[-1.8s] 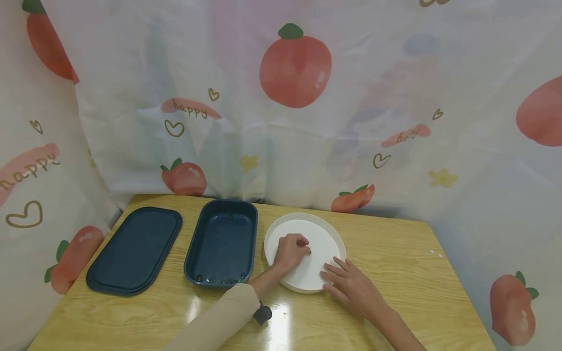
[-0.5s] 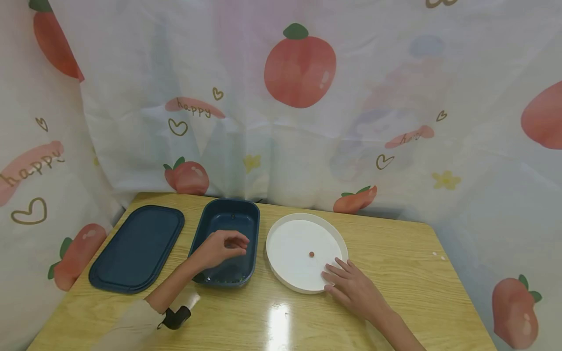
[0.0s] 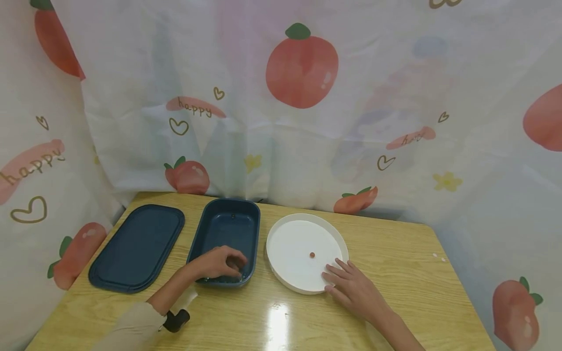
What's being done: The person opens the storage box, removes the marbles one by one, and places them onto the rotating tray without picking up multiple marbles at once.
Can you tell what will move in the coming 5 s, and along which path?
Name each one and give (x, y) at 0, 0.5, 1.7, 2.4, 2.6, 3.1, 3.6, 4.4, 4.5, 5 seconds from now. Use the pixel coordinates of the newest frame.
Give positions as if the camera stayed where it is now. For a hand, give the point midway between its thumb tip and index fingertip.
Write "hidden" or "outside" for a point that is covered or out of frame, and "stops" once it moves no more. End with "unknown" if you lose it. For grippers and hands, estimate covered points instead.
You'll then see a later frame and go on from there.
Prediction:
blue marble: hidden hidden hidden hidden (245, 264) (255, 240) (279, 236) (300, 245) (302, 246) (303, 249)
left hand: (255, 270) (254, 275) (255, 274) (257, 271) (257, 264) (267, 240) (291, 236) (311, 245) (312, 246) (313, 249)

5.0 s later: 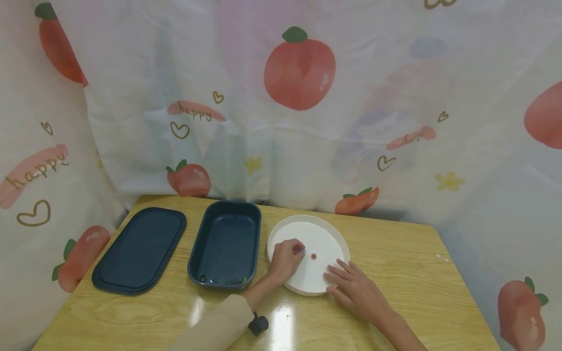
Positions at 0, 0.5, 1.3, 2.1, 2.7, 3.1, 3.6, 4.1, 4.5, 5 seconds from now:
left hand: (314, 250) (315, 250) (315, 250) (314, 249) (311, 241) (298, 233) (259, 234) (247, 257) (250, 270) (248, 278)

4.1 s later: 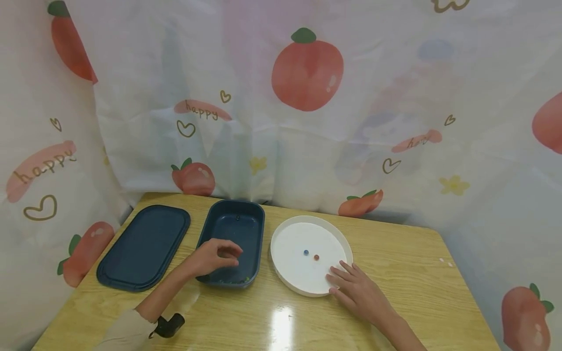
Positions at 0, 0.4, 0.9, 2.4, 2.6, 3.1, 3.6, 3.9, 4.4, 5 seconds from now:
dark green marble: hidden hidden hidden hidden (241, 268) (249, 249) (260, 243) (269, 240) (288, 239) (302, 242)
left hand: (251, 257) (254, 270) (252, 278) (251, 277) (253, 269) (260, 249) (271, 242) (280, 239) (298, 238) (311, 241)

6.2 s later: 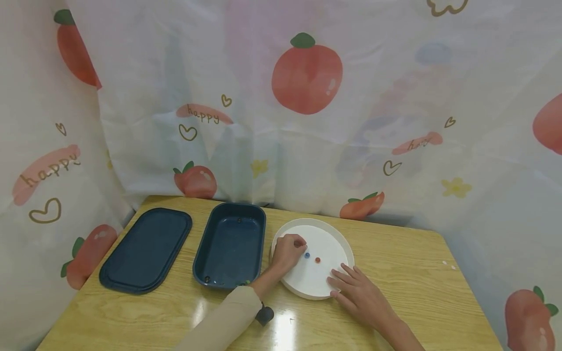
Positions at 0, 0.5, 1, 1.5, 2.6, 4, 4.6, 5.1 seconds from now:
left hand: (316, 245) (316, 246) (316, 246) (317, 244) (300, 239) (249, 280) (243, 283) (235, 282)

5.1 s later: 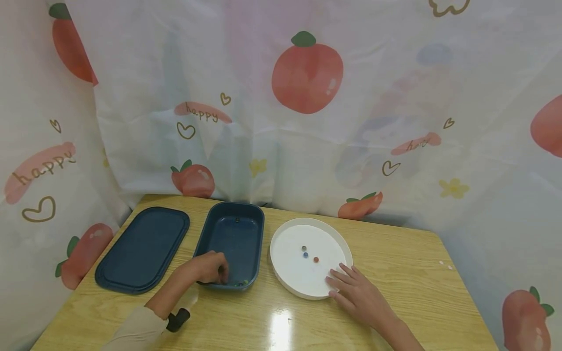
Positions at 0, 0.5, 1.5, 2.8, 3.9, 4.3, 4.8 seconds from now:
yellow-green marble: hidden (223, 276) (253, 240) (300, 236) (303, 239) stops
left hand: (233, 282) (232, 279) (264, 239) (309, 236) (314, 238) stops

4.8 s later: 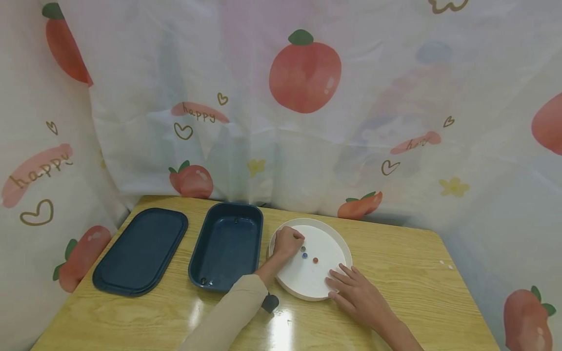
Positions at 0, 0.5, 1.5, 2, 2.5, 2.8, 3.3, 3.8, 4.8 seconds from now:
green glass marble: (244, 284) (244, 284) (244, 284) (244, 284) (244, 284) (244, 284) (243, 283) (243, 283) (249, 248)
left hand: (313, 239) (313, 236) (302, 230) (267, 242) (258, 262) (256, 275) (255, 283) (254, 284) (261, 248)

